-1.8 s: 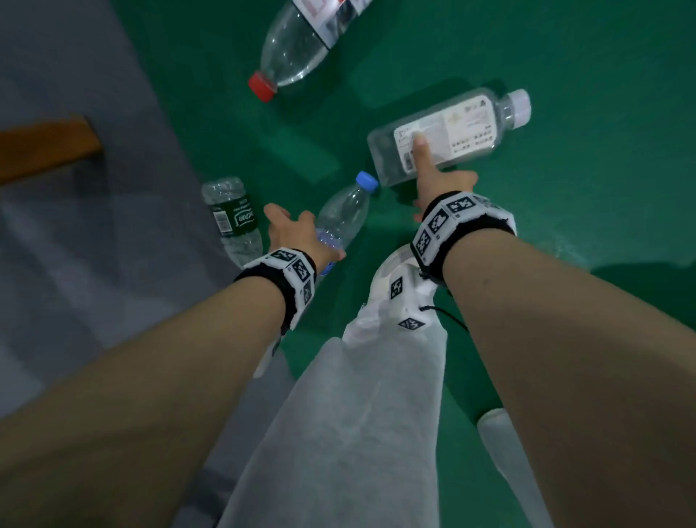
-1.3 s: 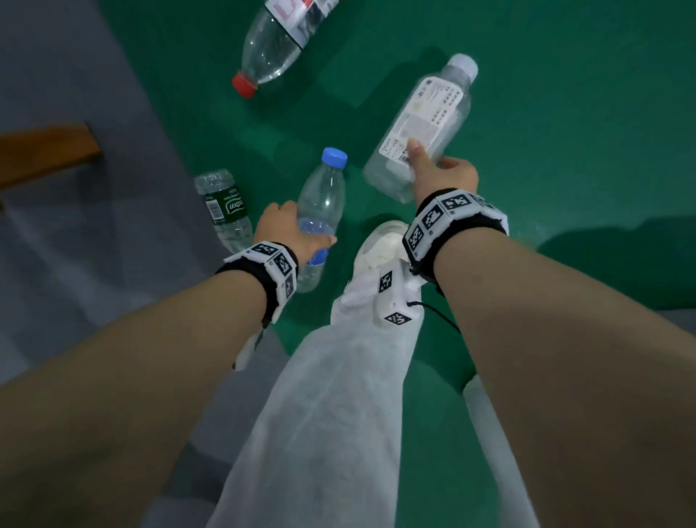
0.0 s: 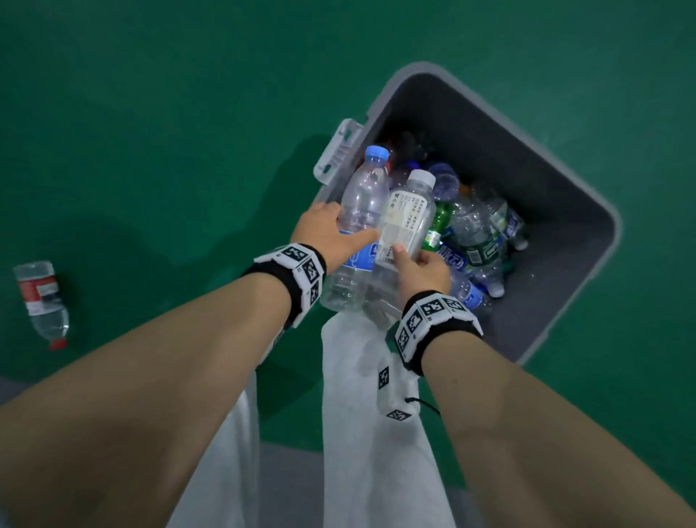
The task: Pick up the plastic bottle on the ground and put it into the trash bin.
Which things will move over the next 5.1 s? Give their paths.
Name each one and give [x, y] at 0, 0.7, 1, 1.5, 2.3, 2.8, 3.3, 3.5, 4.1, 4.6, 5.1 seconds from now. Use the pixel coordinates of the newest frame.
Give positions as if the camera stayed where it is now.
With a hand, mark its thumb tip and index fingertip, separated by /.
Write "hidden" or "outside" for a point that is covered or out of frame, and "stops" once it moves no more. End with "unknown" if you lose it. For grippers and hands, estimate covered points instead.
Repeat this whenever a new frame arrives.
clear bottle with blue cap and blue label: [359, 226] [407, 204] [405, 209] [403, 197] stops
square bottle with white cap and white label: [402, 234] [436, 226] [437, 224] [441, 214] stops
clear bottle with dark green label: [115, 395] [115, 395] [115, 395] [115, 395] [115, 395] [115, 395] [110, 391] [99, 392] [78, 355] [179, 289] [375, 246]
clear bottle with red cap and red label: [42, 303] [42, 303] [42, 303] [42, 303] [42, 303] [42, 303] [38, 309] [49, 324] [101, 317] [217, 276] [428, 254]
left hand: [378, 229]/[350, 219] [414, 202]/[391, 202] [390, 201]/[383, 203] [223, 224]/[231, 232] [48, 417]/[46, 430] [104, 402]/[105, 417] [112, 387]/[109, 406] [101, 388]/[99, 406] [79, 354]/[85, 360] [182, 288]/[173, 290] [395, 251]/[371, 246]
right hand: [396, 241]/[408, 250] [428, 231]/[437, 248] [431, 252]/[458, 262] [297, 256]/[315, 256] [52, 347]/[67, 336] [39, 330]/[59, 312] [35, 329]/[62, 320] [46, 343]/[72, 332] [102, 336]/[120, 331] [218, 294]/[226, 296] [409, 272]/[421, 274]

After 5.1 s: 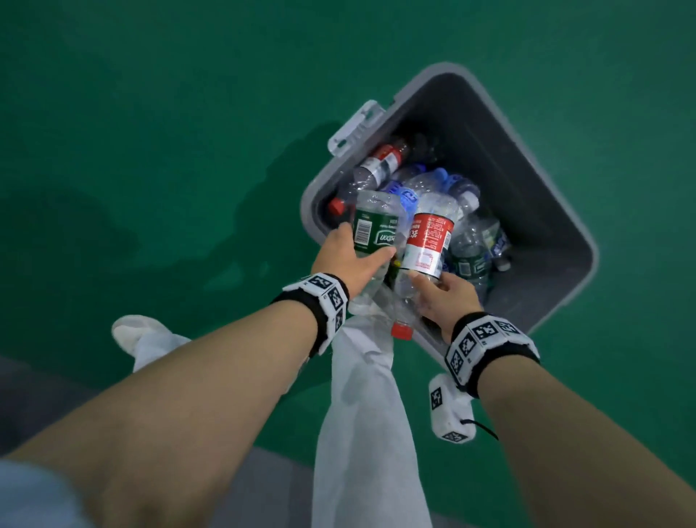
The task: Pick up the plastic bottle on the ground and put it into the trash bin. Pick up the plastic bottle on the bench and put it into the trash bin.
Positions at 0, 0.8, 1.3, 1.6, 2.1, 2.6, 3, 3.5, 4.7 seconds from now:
clear bottle with dark green label: [373, 242] [464, 264] [451, 266] stops
clear bottle with red cap and red label: [423, 257] [500, 243] [494, 237] stops
left hand: [393, 248]/[369, 241] [475, 278]/[441, 271] [458, 277]/[439, 288] [406, 268]/[404, 276] [150, 399]/[171, 401] outside outside outside outside
right hand: [402, 272]/[412, 277] [489, 261]/[503, 260] [475, 287]/[476, 272] [425, 280]/[423, 269] [196, 371]/[200, 361] outside outside outside outside

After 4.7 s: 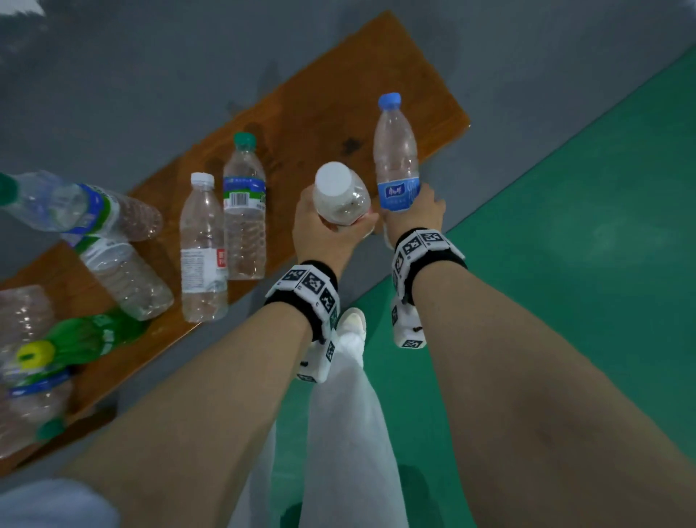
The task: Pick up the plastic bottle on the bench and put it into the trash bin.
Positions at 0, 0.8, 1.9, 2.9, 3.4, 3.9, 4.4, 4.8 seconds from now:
white-capped bottle with colorful fruit label: [341, 196] [316, 445] outside outside stops
clear bottle with blue cap and blue label: [397, 169] [366, 457] outside outside stops
white-capped bottle with white and red label: [203, 250] [203, 250] [203, 250] [203, 250] [203, 250] [203, 250] [203, 250] [212, 239]
left hand: [375, 216]/[330, 186] [332, 465]/[316, 427] outside outside outside [346, 439]/[342, 435] [220, 296]/[209, 281] [223, 270]/[197, 255]
right hand: [385, 211]/[412, 193] [336, 481]/[359, 477] outside outside outside [347, 454]/[357, 439] [251, 288]/[275, 274] [213, 236]/[263, 232]

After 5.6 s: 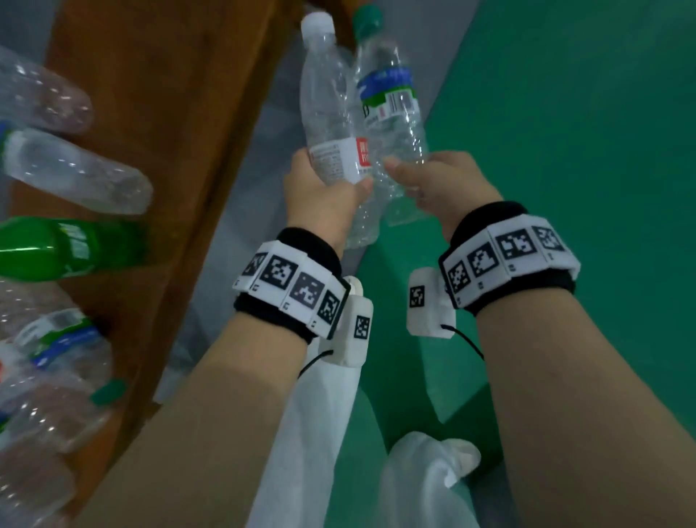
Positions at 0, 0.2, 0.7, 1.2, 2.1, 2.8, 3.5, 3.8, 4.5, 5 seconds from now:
white-capped bottle with white and red label: [337, 136] [427, 221] [576, 406] outside outside outside stops
green-capped bottle with blue-green label: [390, 114] [480, 214] [604, 428] outside outside outside stops
left hand: [374, 182]/[337, 154] [456, 269]/[423, 234] [572, 463]/[563, 404] outside outside outside [538, 382]/[534, 380] [393, 280]/[395, 272] [107, 264]/[67, 285] [70, 237]/[40, 247]
right hand: [379, 164]/[394, 174] [460, 260]/[469, 258] [560, 453]/[565, 439] outside outside outside [562, 404]/[564, 380] [439, 278]/[442, 248] [67, 184]/[84, 132] [63, 219]/[100, 164]

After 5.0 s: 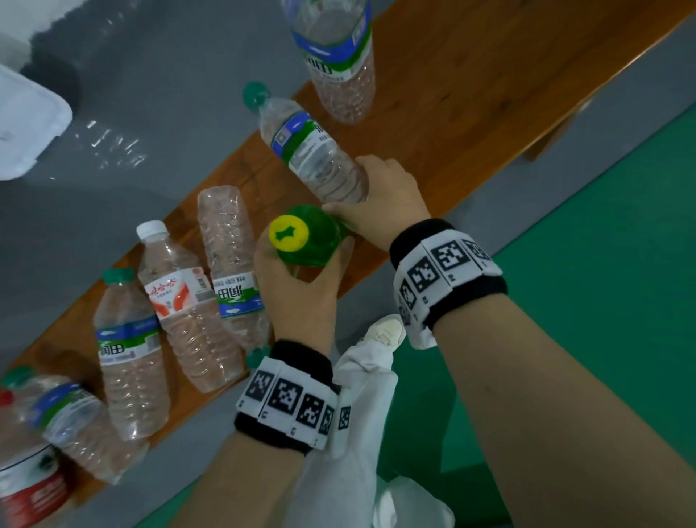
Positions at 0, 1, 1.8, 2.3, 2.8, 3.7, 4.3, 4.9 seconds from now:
green soda bottle with yellow cap: [306, 236] [545, 479] outside outside outside outside outside outside
green-capped bottle with blue-green label: [310, 150] [579, 446] outside outside outside outside outside outside
left hand: [352, 238]/[292, 219] [592, 524]/[559, 474] outside outside outside outside outside [609, 444]/[616, 442]
right hand: [321, 204]/[357, 163] [560, 504]/[577, 475] outside outside outside outside outside [616, 447]/[632, 424]

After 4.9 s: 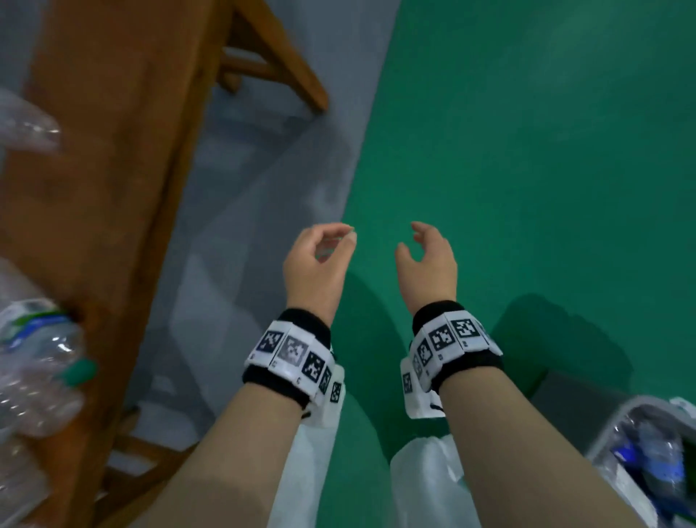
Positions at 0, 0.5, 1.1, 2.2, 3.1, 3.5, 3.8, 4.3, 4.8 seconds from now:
green-capped bottle with blue-green label: [33, 324] [33, 324] [54, 311] [209, 235] [544, 409] [635, 480] [630, 476] [613, 477] [613, 477]
large green-capped bottle with blue-green label: [24, 122] [24, 122] [46, 78] [254, 144] [605, 453] outside outside outside outside
left hand: [351, 237]/[353, 231] [92, 224]/[79, 220] outside [213, 225]/[173, 210] [564, 443]/[542, 388] [654, 515]/[631, 458] [646, 505]/[619, 466] [620, 492]/[596, 483] [487, 412]/[483, 412]
right hand: [402, 244]/[413, 222] [190, 182]/[196, 158] outside [219, 203]/[271, 166] [569, 470]/[606, 480] outside outside outside [539, 444]/[548, 421]

